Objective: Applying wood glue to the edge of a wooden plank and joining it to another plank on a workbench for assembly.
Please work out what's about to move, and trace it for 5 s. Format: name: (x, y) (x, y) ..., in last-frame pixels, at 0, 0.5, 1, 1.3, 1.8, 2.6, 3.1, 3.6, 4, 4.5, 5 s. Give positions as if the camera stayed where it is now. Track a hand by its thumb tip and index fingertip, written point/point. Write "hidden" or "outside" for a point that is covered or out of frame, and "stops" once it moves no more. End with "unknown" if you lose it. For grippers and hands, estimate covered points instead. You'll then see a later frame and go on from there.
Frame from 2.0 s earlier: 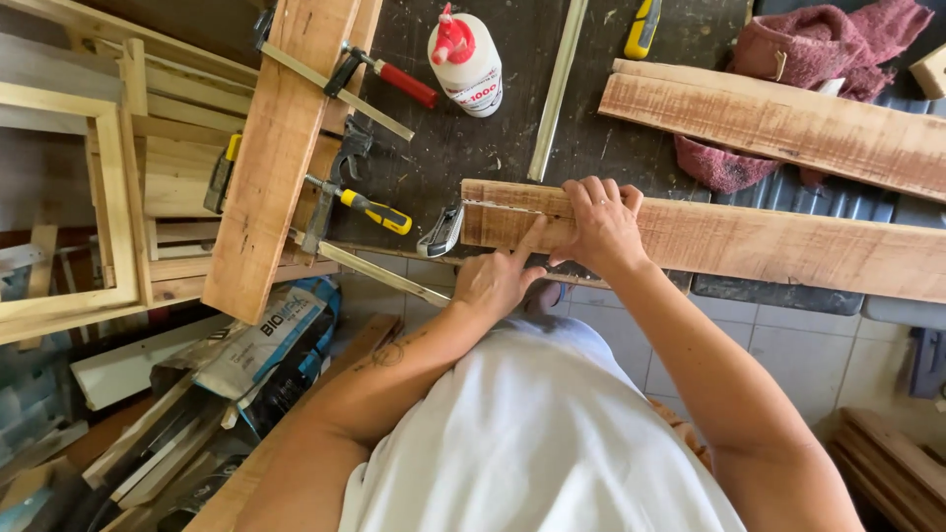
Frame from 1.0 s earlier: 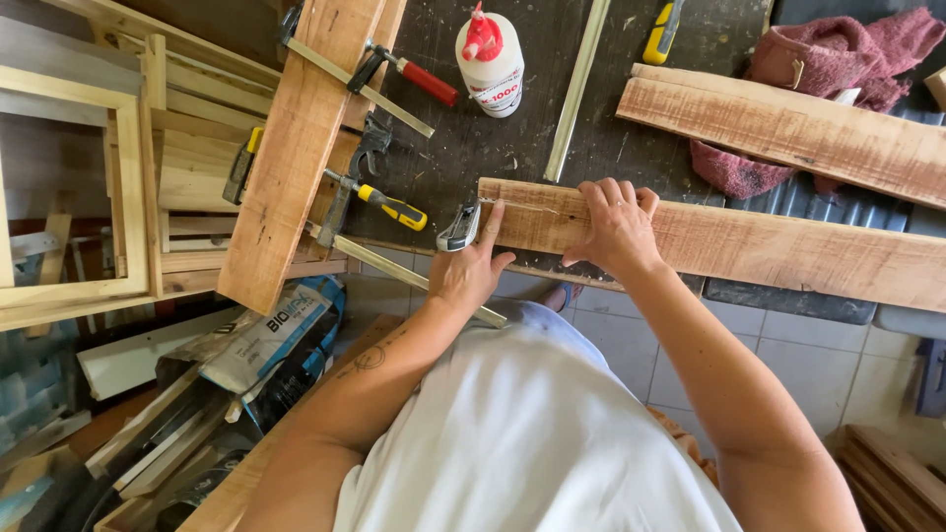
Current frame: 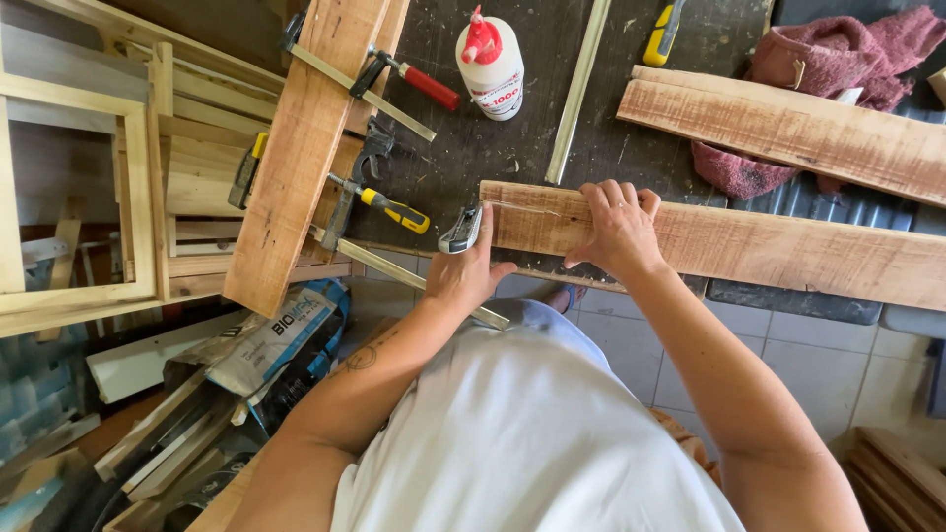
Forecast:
long cracked wooden plank: (720, 244) (720, 244) (720, 244) (720, 244) (720, 244) (721, 243) (719, 243) (716, 243) (712, 244) (705, 257) (695, 280)
silver and black utility knife: (460, 231) (460, 231) (460, 231) (460, 231) (460, 231) (415, 204) (439, 182) (421, 158) stops
left hand: (514, 271)/(485, 204) (553, 283)/(546, 213) (564, 287)/(559, 217) (561, 285)/(563, 223) (493, 279)/(480, 254) (440, 229)/(427, 194) (451, 219)/(443, 165) (478, 260)/(492, 172) (478, 257)/(493, 177) (474, 222)/(477, 187) (473, 269)/(464, 217)
right hand: (568, 267)/(584, 194) (571, 266)/(584, 196) (570, 266)/(583, 195) (571, 263)/(584, 195) (570, 265)/(583, 195) (567, 264)/(583, 194) (566, 266)/(582, 196) (565, 266)/(582, 196) (573, 266)/(581, 197) (561, 244)/(577, 223) (567, 276)/(568, 291)

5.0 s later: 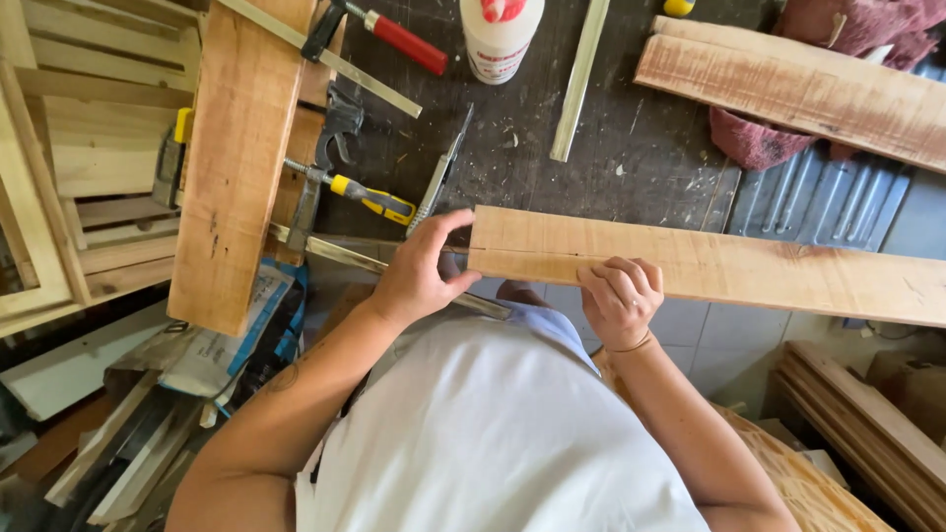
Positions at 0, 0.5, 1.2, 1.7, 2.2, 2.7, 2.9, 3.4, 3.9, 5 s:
long cracked wooden plank: (721, 269) (715, 266) (714, 254) (700, 252) stops
silver and black utility knife: (436, 180) (436, 180) (450, 158) (391, 251) (393, 237) (399, 230) (404, 230) (411, 230) (414, 229) (467, 228)
left hand: (483, 273)/(474, 218) (478, 274)/(502, 197) (455, 208)/(439, 174) (380, 276)/(404, 251) (386, 263)/(409, 241) (386, 254)/(407, 235) (388, 256)/(408, 237) (390, 254)/(408, 235) (389, 246)/(411, 231) (436, 242)/(429, 242)
right hand: (582, 268)/(583, 283) (574, 265)/(576, 272) (577, 266)/(598, 198) stops

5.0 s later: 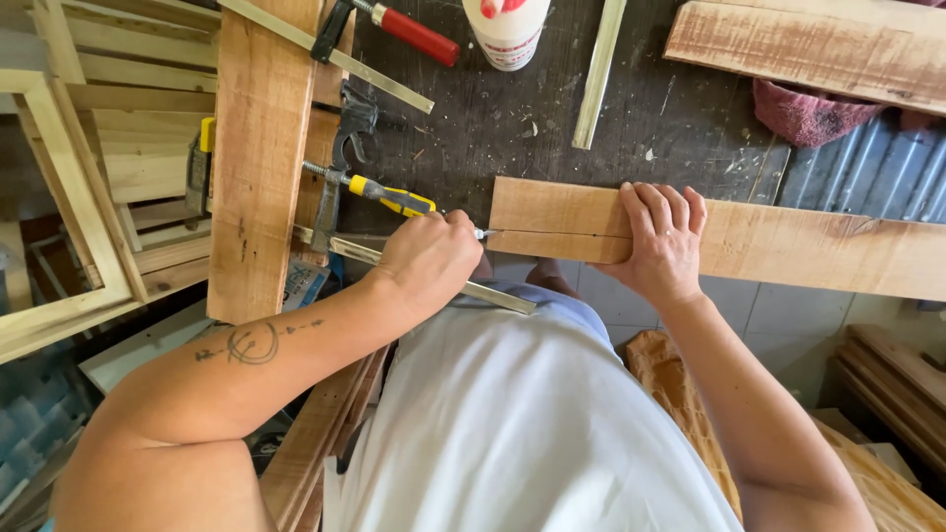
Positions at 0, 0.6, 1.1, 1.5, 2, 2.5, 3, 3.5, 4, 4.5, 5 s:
long cracked wooden plank: (735, 241) (736, 239) (745, 260) stops
silver and black utility knife: (479, 233) (474, 228) (470, 231) (473, 232) (471, 209) (469, 186) hidden hidden hidden hidden hidden
white glue bottle with red cap: (507, 30) (507, 30) (507, 30) (625, 65) (622, 269) (612, 266) (547, 258) (545, 267) (535, 336) (533, 426) (594, 280)
left hand: (456, 240)/(449, 240) (444, 235)/(441, 249) (435, 244)/(436, 258) (431, 241)/(443, 254) (447, 230)/(452, 248) (467, 230)/(474, 241) (462, 244)/(472, 249) (451, 247)/(464, 252) (455, 240)/(467, 250) (473, 223)/(482, 235) (476, 230)/(483, 234)
right hand: (596, 259)/(622, 184) (597, 259)/(623, 182) (503, 135)/(575, 49) (564, 121)/(602, 37) (614, 306)/(630, 243) (592, 293)/(603, 240) (560, 288)/(574, 248) (560, 305)/(573, 244) (494, 327)/(523, 267) (539, 418)/(508, 379) (552, 320)/(590, 228)

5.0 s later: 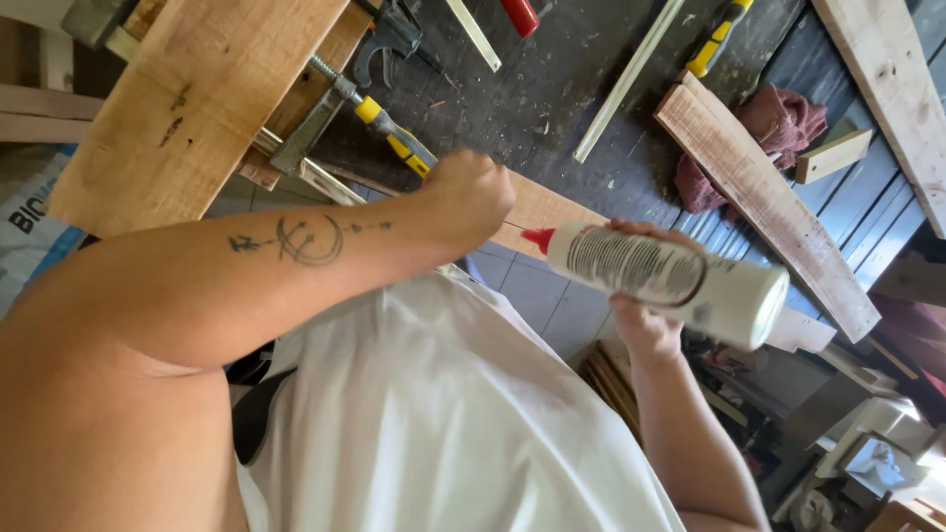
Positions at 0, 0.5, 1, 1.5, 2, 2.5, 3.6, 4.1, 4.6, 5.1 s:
white glue bottle with red cap: (658, 275) (663, 268) (628, 256) (621, 247) (626, 241) (623, 238) (621, 238) (629, 239) (640, 246) (646, 249)
left hand: (482, 202)/(482, 208) (501, 201)/(496, 211) (497, 204)/(498, 217) (495, 201)/(498, 217) (493, 199)/(498, 217) (496, 200)/(498, 218) (493, 205)/(496, 221) stops
right hand: (598, 301)/(650, 234) (611, 282)/(670, 230) (587, 266)/(629, 230) (573, 241)/(627, 220) (566, 258)/(628, 211) (570, 236)/(618, 205) (575, 229)/(616, 210) (582, 229)/(623, 211) (592, 235)/(637, 217) (598, 238)/(645, 222)

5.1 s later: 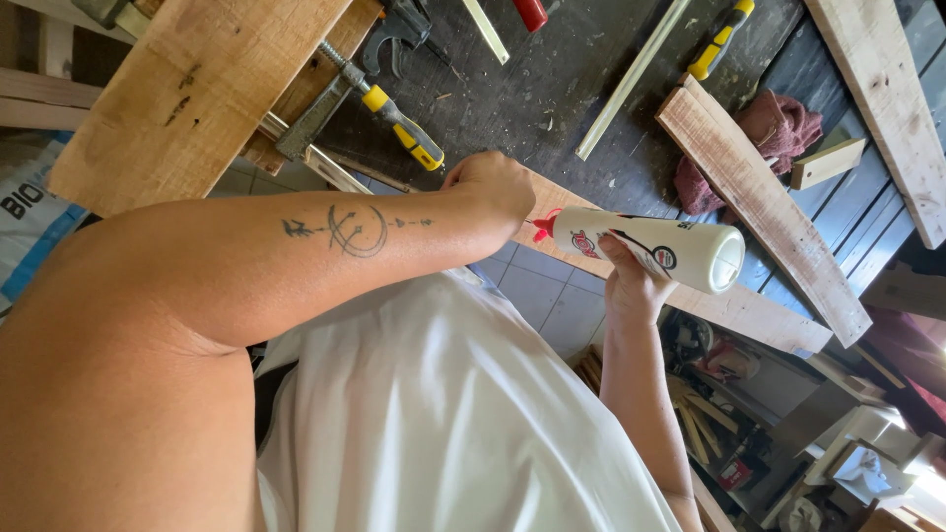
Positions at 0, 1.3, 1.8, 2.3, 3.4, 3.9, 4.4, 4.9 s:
white glue bottle with red cap: (643, 245) (663, 251) (670, 259) (680, 266) (657, 252) (663, 252) (662, 254) (670, 263)
right hand: (596, 234)/(642, 218) (619, 243)/(670, 223) (627, 249)/(679, 230) (641, 255)/(692, 240) (615, 243)/(668, 221) (619, 241)/(673, 221) (616, 245)/(666, 227) (630, 254)/(680, 238)

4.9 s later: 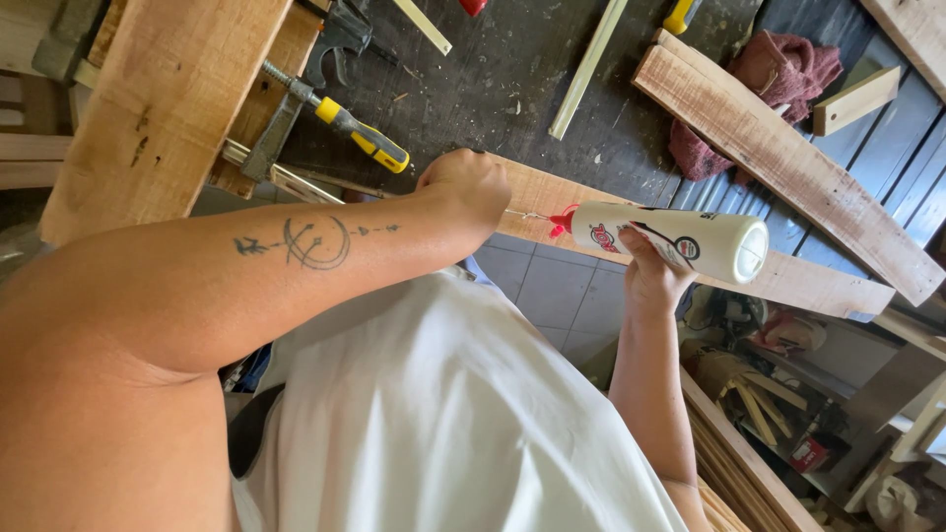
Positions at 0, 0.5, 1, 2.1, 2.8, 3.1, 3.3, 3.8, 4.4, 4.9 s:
white glue bottle with red cap: (665, 238) (681, 249) (681, 243) (722, 257) (632, 141) (635, 163) stops
right hand: (622, 233)/(670, 211) (638, 241)/(686, 217) (635, 237)/(686, 213) (679, 245)/(733, 233) (643, 163)/(644, 125) (606, 206)/(629, 183) (563, 266)/(614, 240) (507, 265)/(574, 225) (464, 269)/(524, 211) (442, 273)/(485, 229)

